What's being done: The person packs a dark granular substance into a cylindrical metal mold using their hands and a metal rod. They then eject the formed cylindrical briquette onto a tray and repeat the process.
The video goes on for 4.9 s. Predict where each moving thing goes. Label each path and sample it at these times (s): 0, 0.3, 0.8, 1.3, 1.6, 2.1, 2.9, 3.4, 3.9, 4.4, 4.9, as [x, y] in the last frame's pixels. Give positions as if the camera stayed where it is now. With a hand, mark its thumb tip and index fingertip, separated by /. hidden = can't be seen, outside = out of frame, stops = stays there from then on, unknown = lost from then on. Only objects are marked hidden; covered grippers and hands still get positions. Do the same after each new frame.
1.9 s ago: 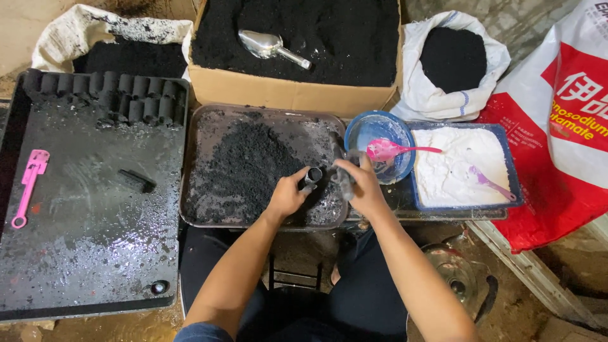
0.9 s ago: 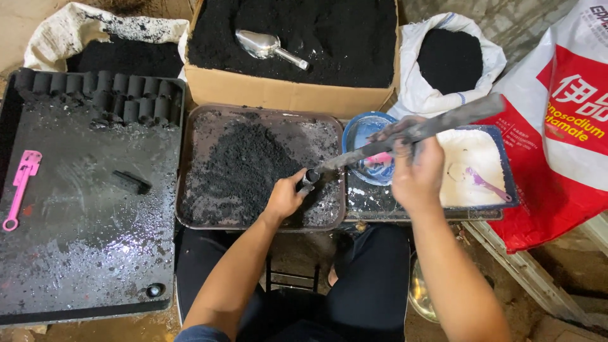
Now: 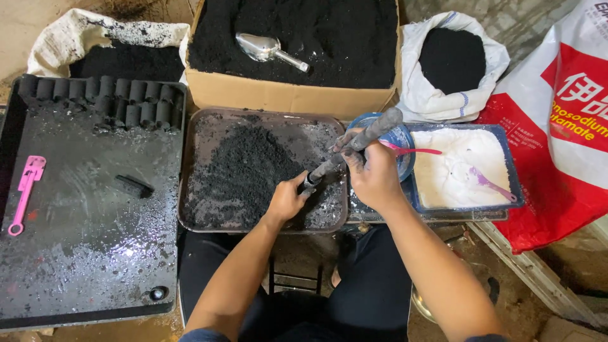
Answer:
long metal rod: [355, 145] [360, 141] [355, 135] [350, 136] [343, 137] [343, 138] [352, 156] [345, 154] [352, 156] [358, 153] [351, 150]
right hand: [343, 147]/[343, 143] [352, 142]/[350, 139] [343, 136]/[341, 136] [344, 122]/[332, 134] [337, 120]/[331, 135] [343, 125]/[330, 138] [350, 142]/[339, 155] [348, 138]/[339, 156] [349, 138]/[343, 156] [361, 140]/[343, 155] [353, 134]/[339, 145]

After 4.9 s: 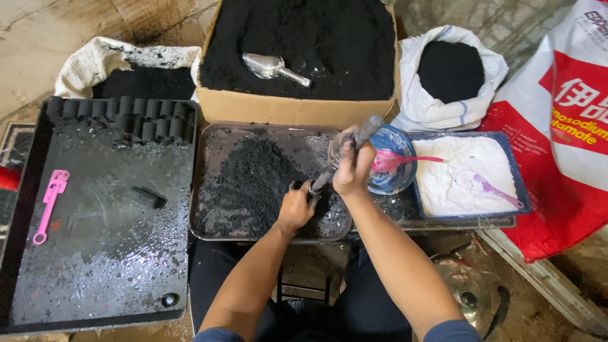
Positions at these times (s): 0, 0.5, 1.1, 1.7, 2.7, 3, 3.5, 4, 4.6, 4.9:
long metal rod: [348, 152] [348, 153] [342, 151] [332, 158] [332, 157] [326, 161] [333, 157] [331, 152] [338, 167] [341, 154]
right hand: [348, 137]/[336, 148] [346, 135]/[341, 154] [339, 136]/[331, 149] [323, 146]/[322, 158] [327, 150]/[324, 158] [312, 152]/[320, 165] [326, 147]/[326, 160] [327, 147]/[324, 154] [338, 163]/[335, 169] [339, 151]/[335, 157]

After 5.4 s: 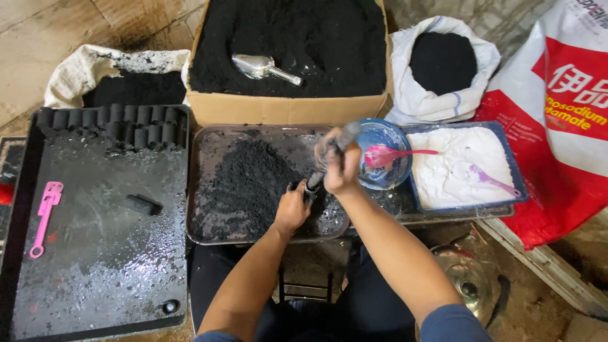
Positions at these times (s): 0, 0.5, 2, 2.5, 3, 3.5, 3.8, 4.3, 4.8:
long metal rod: [333, 155] [345, 150] [371, 148] [371, 146] [340, 147] [329, 150] [328, 144] [318, 150] [310, 155]
right hand: [330, 146]/[323, 153] [341, 139]/[332, 149] [388, 131]/[365, 145] [386, 130]/[364, 144] [339, 136]/[327, 149] [317, 146]/[317, 151] [319, 131]/[318, 141] [310, 141]/[311, 155] [300, 144]/[304, 159]

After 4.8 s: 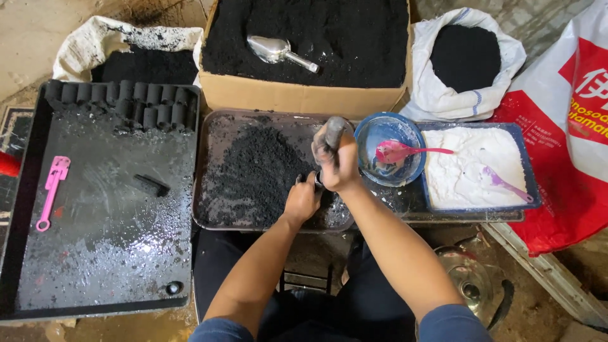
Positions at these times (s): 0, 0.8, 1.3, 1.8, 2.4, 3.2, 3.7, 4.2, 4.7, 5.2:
cylindrical metal mold: [317, 185] [319, 187] [318, 185] [319, 187] [320, 185] [319, 186] [321, 185] [322, 179] [308, 165] [260, 170]
long metal rod: [330, 147] [360, 147] [353, 145] [351, 151] [353, 152] [348, 153] [367, 154] [404, 175] [378, 174] [380, 191]
left hand: [320, 193]/[312, 173] [320, 193]/[313, 174] [318, 195]/[311, 173] [320, 195]/[312, 174] [320, 194]/[313, 175] [319, 195]/[312, 175] [320, 191]/[314, 175] [325, 188]/[318, 171] [310, 159]/[305, 162] [253, 157]/[258, 167]
right hand: [321, 135]/[322, 150] [363, 134]/[348, 146] [345, 132]/[343, 137] [349, 138]/[340, 150] [352, 146]/[340, 152] [346, 142]/[340, 154] [369, 143]/[356, 148] [419, 167]/[401, 167] [380, 164]/[374, 167] [368, 195]/[376, 184]

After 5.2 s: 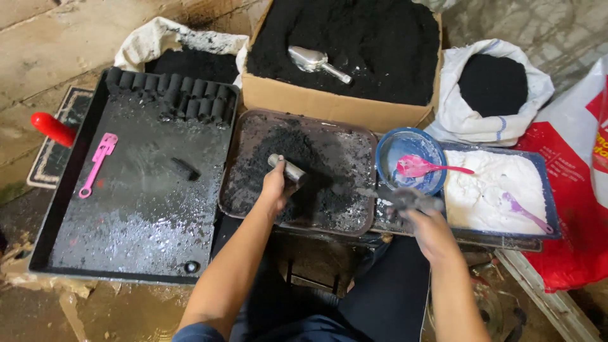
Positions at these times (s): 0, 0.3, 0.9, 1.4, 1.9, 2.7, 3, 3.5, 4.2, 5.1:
cylindrical metal mold: [287, 168] [275, 175] [252, 176] [218, 180] [186, 201] [182, 199] [171, 200] [175, 197] stops
long metal rod: [401, 198] [397, 210] [383, 248] [332, 235] [289, 246] [253, 240] [244, 240] stops
left hand: [283, 155]/[285, 166] [266, 165]/[275, 174] [243, 168]/[255, 170] [221, 178]/[221, 175] [188, 201]/[190, 196] [183, 201]/[189, 195] [169, 201]/[180, 194] [172, 196]/[183, 191] [178, 194]/[187, 192] [178, 190]/[187, 188]
right hand: [390, 199]/[398, 192] [428, 219]/[396, 204] [377, 235]/[371, 245] [329, 240]/[335, 229] [280, 244]/[294, 234] [257, 251]/[271, 239] [247, 250]/[262, 238] stops

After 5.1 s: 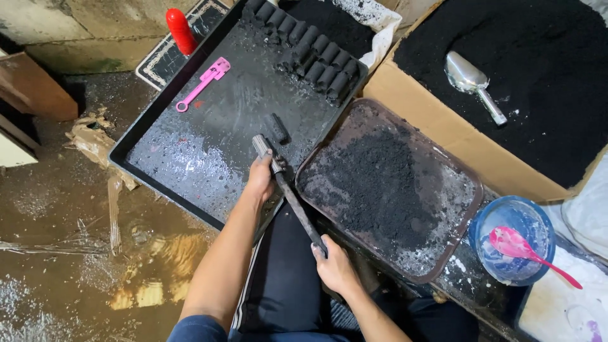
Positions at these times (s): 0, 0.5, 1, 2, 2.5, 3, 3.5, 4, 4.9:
cylindrical metal mold: [267, 153] [269, 153] [271, 157] [274, 159] [274, 160] [274, 161] [276, 161] [279, 165] [292, 178]
long metal rod: [309, 228] [310, 228] [313, 231] [315, 230] [315, 229] [314, 228] [312, 224] [311, 221] [317, 218]
left hand: [271, 150]/[278, 151] [271, 149]/[272, 153] [275, 154]/[274, 156] [276, 157]/[278, 161] [276, 161]/[285, 166] [276, 162]/[279, 165] [279, 161]/[283, 164] [284, 163]/[287, 166] [300, 175]/[303, 179]
right hand: [314, 245]/[323, 235] [315, 243]/[324, 234] [316, 244]/[326, 234] [316, 240]/[326, 231] [315, 238]/[324, 230] [316, 235]/[320, 234] [310, 230]/[320, 224] [308, 225]/[318, 220] [316, 217]/[322, 212]

